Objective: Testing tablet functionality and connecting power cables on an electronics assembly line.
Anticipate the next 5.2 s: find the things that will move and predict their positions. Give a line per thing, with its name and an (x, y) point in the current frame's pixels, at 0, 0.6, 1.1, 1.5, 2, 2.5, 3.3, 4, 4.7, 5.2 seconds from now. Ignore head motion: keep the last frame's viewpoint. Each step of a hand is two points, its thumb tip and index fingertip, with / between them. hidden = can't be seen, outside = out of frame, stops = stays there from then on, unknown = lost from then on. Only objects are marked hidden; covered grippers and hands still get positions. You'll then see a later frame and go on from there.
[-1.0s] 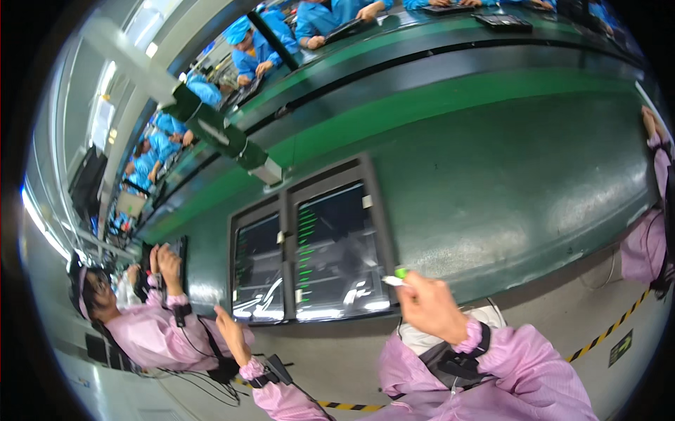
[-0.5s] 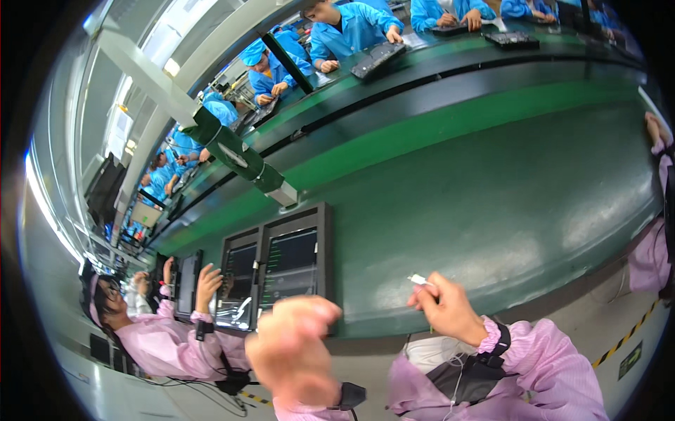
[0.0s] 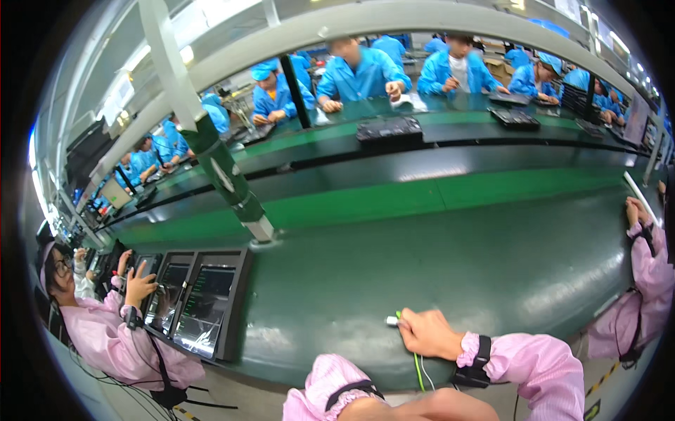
green cable with white plug: (393, 320) (370, 327) stops
left hand: outside (540, 310)/(527, 337) (533, 410)/(519, 411) outside (493, 383)/(471, 402) (480, 373)/(467, 402) (530, 337)/(492, 381) (492, 364)/(470, 387) (513, 375)/(464, 387) outside/(439, 398)
right hand: (401, 326)/(407, 324) (380, 331)/(383, 326) stops

